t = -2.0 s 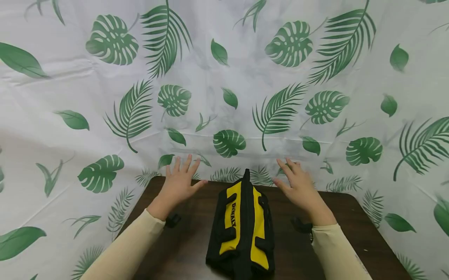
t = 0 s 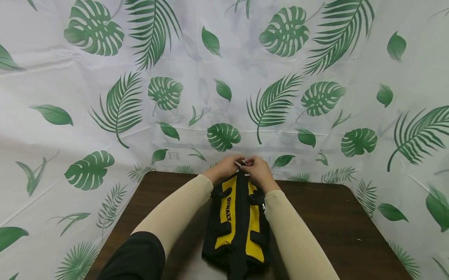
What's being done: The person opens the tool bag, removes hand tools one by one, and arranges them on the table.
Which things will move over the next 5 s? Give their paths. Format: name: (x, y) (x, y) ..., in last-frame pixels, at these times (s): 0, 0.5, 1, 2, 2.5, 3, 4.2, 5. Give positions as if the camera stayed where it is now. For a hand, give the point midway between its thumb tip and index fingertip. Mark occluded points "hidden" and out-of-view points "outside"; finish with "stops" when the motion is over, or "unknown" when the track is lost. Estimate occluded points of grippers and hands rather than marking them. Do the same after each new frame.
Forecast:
left hand: (244, 163) (244, 166) (240, 166) (240, 166) (240, 168) (239, 166) (242, 174) (222, 207)
right hand: (245, 166) (247, 169) (244, 177) (245, 204) (246, 232) (244, 262) (250, 256) (263, 219)

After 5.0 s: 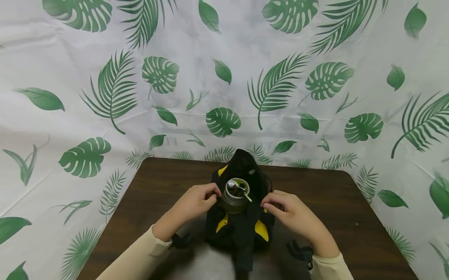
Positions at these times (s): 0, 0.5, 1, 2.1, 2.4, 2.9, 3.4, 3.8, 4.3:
left hand: (222, 196) (220, 189) (218, 185) (205, 181) (210, 179) stops
right hand: (264, 208) (274, 203) (272, 195) (287, 192) (283, 192) (276, 193) (263, 186) (249, 184) (241, 184)

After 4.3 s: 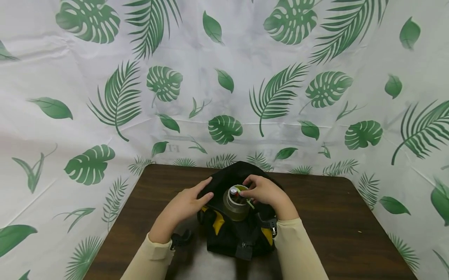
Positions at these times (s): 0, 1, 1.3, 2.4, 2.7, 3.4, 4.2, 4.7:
silver and black utility knife: hidden (238, 197) (239, 195) (275, 187) (297, 181) (319, 173) (302, 185) (298, 188)
right hand: (244, 190) (241, 195) (243, 192) (286, 178) (307, 174) (329, 169) (308, 185) (299, 189)

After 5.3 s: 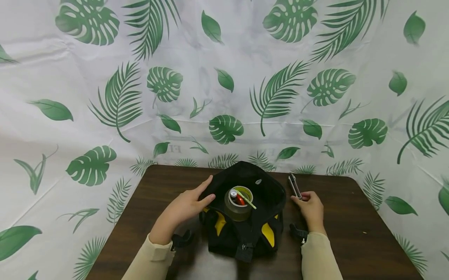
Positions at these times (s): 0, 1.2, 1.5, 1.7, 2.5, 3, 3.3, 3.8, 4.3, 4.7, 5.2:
light green scissors: (246, 199) (246, 199) (246, 199) (246, 199) (246, 199) (246, 199) (246, 199) (242, 196) (242, 196) (244, 195) (252, 184)
right hand: (299, 195) (314, 185) (314, 176) (311, 170) (260, 181) (246, 181) (244, 190) (246, 195) (248, 201) (251, 192) (257, 182)

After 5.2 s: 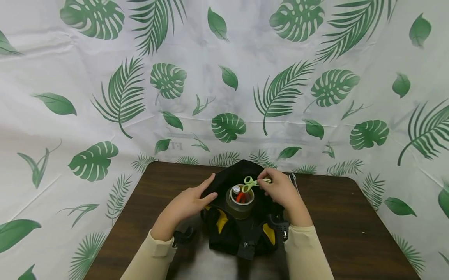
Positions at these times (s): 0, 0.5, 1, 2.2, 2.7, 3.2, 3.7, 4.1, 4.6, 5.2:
light green scissors: (255, 183) (260, 182) (281, 176) (318, 192) (313, 194) (312, 192) stops
right hand: (260, 180) (269, 181) (288, 186) (327, 196) (321, 203) (321, 205) (319, 203) (318, 203) (317, 201) (317, 194)

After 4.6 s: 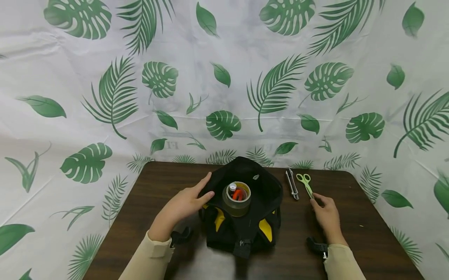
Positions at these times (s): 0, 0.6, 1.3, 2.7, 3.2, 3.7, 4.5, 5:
right hand: (314, 196) (314, 189) (283, 172) (234, 175) (232, 184) (234, 188) (234, 189) (235, 178)

